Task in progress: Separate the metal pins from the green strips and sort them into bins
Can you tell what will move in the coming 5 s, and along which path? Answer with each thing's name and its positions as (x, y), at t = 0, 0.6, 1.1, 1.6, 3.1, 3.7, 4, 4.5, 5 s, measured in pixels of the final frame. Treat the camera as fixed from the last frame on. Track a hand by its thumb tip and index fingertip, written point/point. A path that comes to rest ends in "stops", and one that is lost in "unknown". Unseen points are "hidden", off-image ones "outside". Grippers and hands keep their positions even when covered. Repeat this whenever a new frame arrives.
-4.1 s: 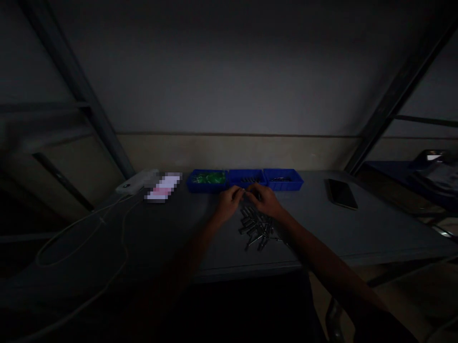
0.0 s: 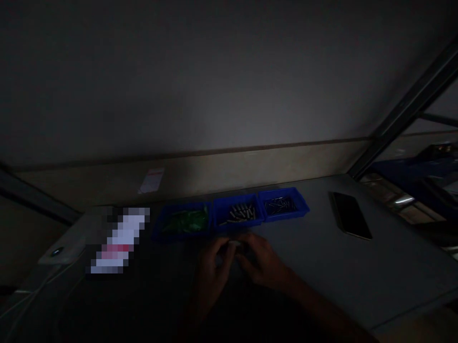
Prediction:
small metal pin: hidden hidden hidden hidden (239, 254) (240, 244) (242, 247) (237, 245) (240, 247)
left hand: (234, 245)/(236, 246) (234, 247)/(237, 243) (237, 249)/(236, 241) (236, 241)/(240, 245) (241, 254)/(245, 252) (236, 252)/(243, 249) (235, 251)/(243, 248) (231, 245)/(236, 243) (237, 252)/(239, 246)
right hand: (239, 254)/(235, 243) (241, 251)/(238, 244) (242, 241)/(241, 248) (238, 241)/(235, 243) (257, 249)/(253, 252) (247, 248)/(244, 248) (244, 251)/(240, 249) (243, 253)/(240, 249) (245, 244)/(243, 251)

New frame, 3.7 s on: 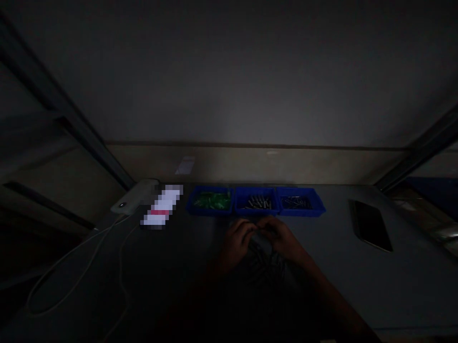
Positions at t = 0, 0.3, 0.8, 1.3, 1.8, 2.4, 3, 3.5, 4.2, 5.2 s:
small metal pin: (255, 226) (257, 228) (253, 226) (256, 228) (256, 224) (268, 205) hidden hidden hidden hidden
left hand: (251, 231)/(257, 231) (251, 230)/(258, 230) (248, 225)/(252, 225) (253, 231)/(255, 227) (252, 230)/(255, 228) (251, 251)/(259, 248) (246, 227)/(250, 236) (250, 230)/(251, 228) (247, 226)/(249, 225) (245, 225)/(247, 218)
right hand: (261, 230)/(259, 230) (259, 232)/(255, 230) (257, 233)/(255, 230) (260, 226)/(258, 231) (262, 225)/(258, 226) (269, 207)/(271, 201) (250, 236)/(248, 233) (253, 227)/(252, 231) (252, 228)/(250, 227) (254, 230)/(252, 223)

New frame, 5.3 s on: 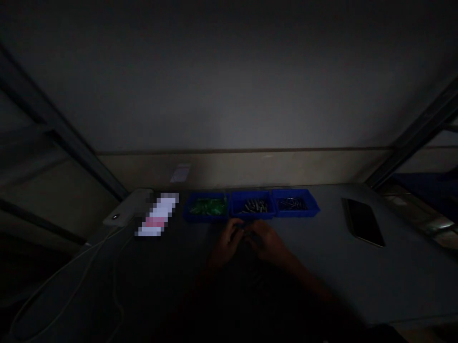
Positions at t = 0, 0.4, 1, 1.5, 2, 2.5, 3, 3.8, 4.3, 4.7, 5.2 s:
small metal pin: (244, 226) (248, 232) (247, 229) (248, 227) (266, 210) hidden hidden hidden hidden hidden hidden
small metal pin: hidden hidden hidden hidden hidden (249, 229) (246, 227) (249, 227) (260, 215) hidden hidden
left hand: (242, 229)/(244, 223) (246, 235)/(248, 231) (244, 231)/(247, 231) (246, 232)/(248, 231) (247, 243)/(253, 242) (244, 235)/(248, 233) (242, 230)/(245, 226) (244, 232)/(245, 226) (254, 257)/(253, 245) (249, 253)/(249, 245) (237, 231)/(240, 225)
right hand: (247, 239)/(244, 234) (250, 232)/(249, 235) (252, 231)/(250, 232) (251, 232)/(249, 229) (265, 212)/(269, 210) (254, 230)/(252, 221) (248, 236)/(246, 235) (251, 231)/(249, 233) (261, 215)/(260, 217) (266, 213)/(267, 207) (246, 241)/(241, 231)

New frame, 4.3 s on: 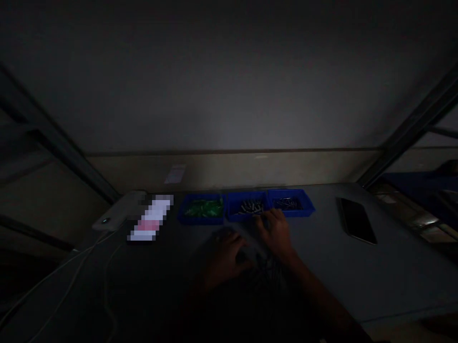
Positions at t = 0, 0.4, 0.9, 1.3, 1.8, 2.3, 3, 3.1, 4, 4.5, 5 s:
left hand: (250, 258)/(249, 247) (245, 254)/(245, 246) (233, 233)/(236, 227) (239, 233)/(240, 229) (239, 230)/(242, 231) (240, 230)/(243, 230) (240, 229)/(243, 229) (240, 230)/(244, 230) (244, 235)/(248, 236) stops
right hand: (256, 216)/(256, 218) (262, 214)/(262, 208) (242, 243)/(237, 232) (246, 232)/(244, 236) (244, 235)/(243, 232) (243, 234)/(243, 234) (243, 234)/(242, 232) (243, 235)/(243, 234) (246, 237)/(245, 235) stops

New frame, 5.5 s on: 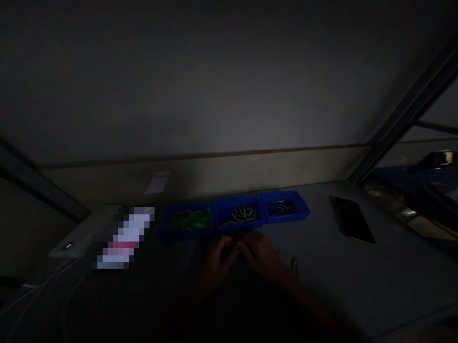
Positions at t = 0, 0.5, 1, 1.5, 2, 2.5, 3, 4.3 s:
small metal pin: (237, 243) (237, 246) (235, 246) (233, 247) (230, 248) (236, 247) (232, 249) (253, 217)
left hand: (237, 249)/(237, 248) (235, 250)/(237, 249) (230, 250)/(235, 254) (228, 250)/(230, 244) (223, 243)/(228, 251) (231, 252)/(234, 246) (229, 250)/(231, 251) (244, 266)/(250, 266)
right hand: (237, 244)/(241, 252) (237, 252)/(233, 248) (236, 253)/(231, 252) (236, 250)/(234, 252) (233, 254)/(230, 252) (240, 244)/(240, 253) (237, 258)/(234, 252) (259, 222)/(257, 218)

